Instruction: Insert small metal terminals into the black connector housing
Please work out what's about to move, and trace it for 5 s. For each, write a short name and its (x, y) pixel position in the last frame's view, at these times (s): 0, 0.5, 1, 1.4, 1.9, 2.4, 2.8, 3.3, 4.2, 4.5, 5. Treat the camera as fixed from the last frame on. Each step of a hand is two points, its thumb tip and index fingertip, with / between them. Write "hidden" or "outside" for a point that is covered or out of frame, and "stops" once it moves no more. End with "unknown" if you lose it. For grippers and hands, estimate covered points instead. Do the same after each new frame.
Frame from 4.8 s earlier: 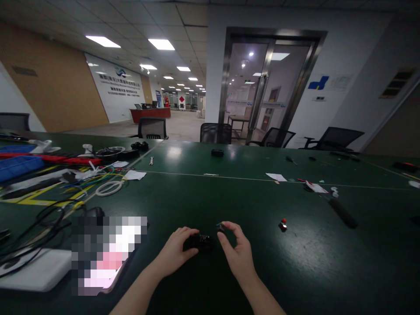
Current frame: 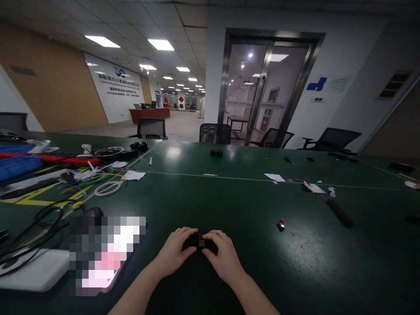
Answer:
small metal terminal piece: (202, 242) (202, 243) (202, 244) (203, 244) (204, 240) (210, 234) (216, 230) (222, 228) (226, 225) stops
right hand: (207, 251)/(203, 238) (208, 251)/(203, 238) (207, 251)/(203, 240) (207, 251)/(202, 241) (207, 246)/(203, 239) (212, 239)/(210, 231) (217, 235)/(216, 228) (221, 232)/(221, 227) (227, 229)/(227, 220) stops

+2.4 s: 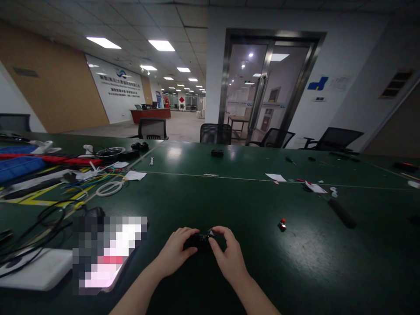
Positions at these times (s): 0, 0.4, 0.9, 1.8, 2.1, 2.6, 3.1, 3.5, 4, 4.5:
small metal terminal piece: (211, 234) (217, 230) (223, 228) (227, 225) (227, 225) (227, 224) (205, 244) (205, 242) (205, 245) (204, 248)
right hand: (213, 239)/(211, 231) (217, 235)/(217, 228) (222, 232)/(222, 227) (228, 229)/(228, 220) (228, 228)/(228, 220) (226, 228)/(227, 219) (208, 249)/(201, 241) (209, 246)/(201, 238) (209, 251)/(201, 244) (208, 258)/(202, 244)

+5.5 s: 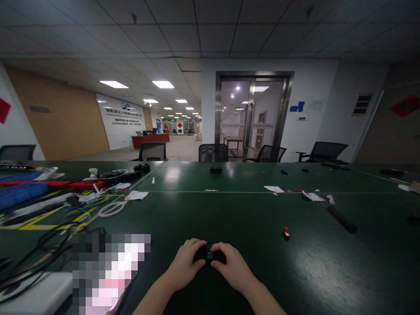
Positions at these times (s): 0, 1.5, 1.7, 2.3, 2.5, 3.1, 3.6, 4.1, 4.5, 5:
small metal terminal piece: (210, 255) (226, 233) (230, 232) (234, 231) (232, 231) (210, 254) stops
right hand: (214, 265)/(209, 253) (229, 236)/(226, 227) (233, 235)/(231, 225) (237, 234)/(235, 225) (234, 234)/(232, 226) (212, 259)/(206, 252) (212, 261)/(206, 252) (211, 264)/(207, 249) (213, 261)/(210, 244) (213, 262)/(209, 248)

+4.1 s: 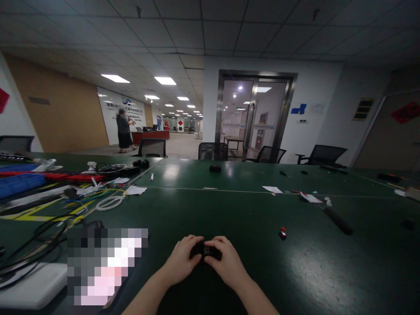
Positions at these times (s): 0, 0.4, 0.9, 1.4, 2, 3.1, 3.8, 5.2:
small metal terminal piece: (207, 250) (207, 249) (207, 250) (207, 250) (208, 250) (208, 251) (215, 236) (232, 226)
right hand: (208, 260)/(204, 245) (211, 257)/(208, 240) (210, 257)/(207, 243) (211, 257)/(207, 243) (211, 258)/(208, 242) (211, 260)/(208, 250) (217, 242)/(216, 234) (234, 229)/(233, 221)

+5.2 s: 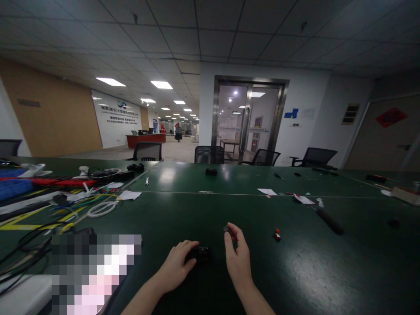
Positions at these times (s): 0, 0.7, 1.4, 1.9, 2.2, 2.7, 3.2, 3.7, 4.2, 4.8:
small metal terminal piece: (226, 229) (227, 230) (227, 230) (224, 231) (216, 236) (205, 253) stops
right hand: (228, 232)/(227, 224) (228, 233)/(228, 224) (228, 233)/(227, 224) (225, 234)/(224, 226) (217, 240)/(215, 232) (206, 258)/(201, 250) (206, 264)/(200, 254) (205, 263)/(200, 250) stops

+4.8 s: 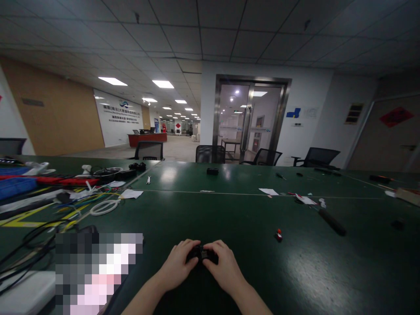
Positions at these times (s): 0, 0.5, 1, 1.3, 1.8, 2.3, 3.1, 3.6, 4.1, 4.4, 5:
small metal terminal piece: (204, 254) (204, 254) (204, 254) (204, 254) (205, 252) (207, 244) (213, 237) (215, 235) (217, 233) stops
right hand: (207, 261)/(203, 249) (207, 261)/(203, 253) (207, 261)/(203, 253) (207, 260)/(203, 253) (208, 257)/(203, 250) (211, 249)/(207, 240) (215, 242)/(213, 233) (217, 239)/(216, 231) (220, 238)/(218, 228) stops

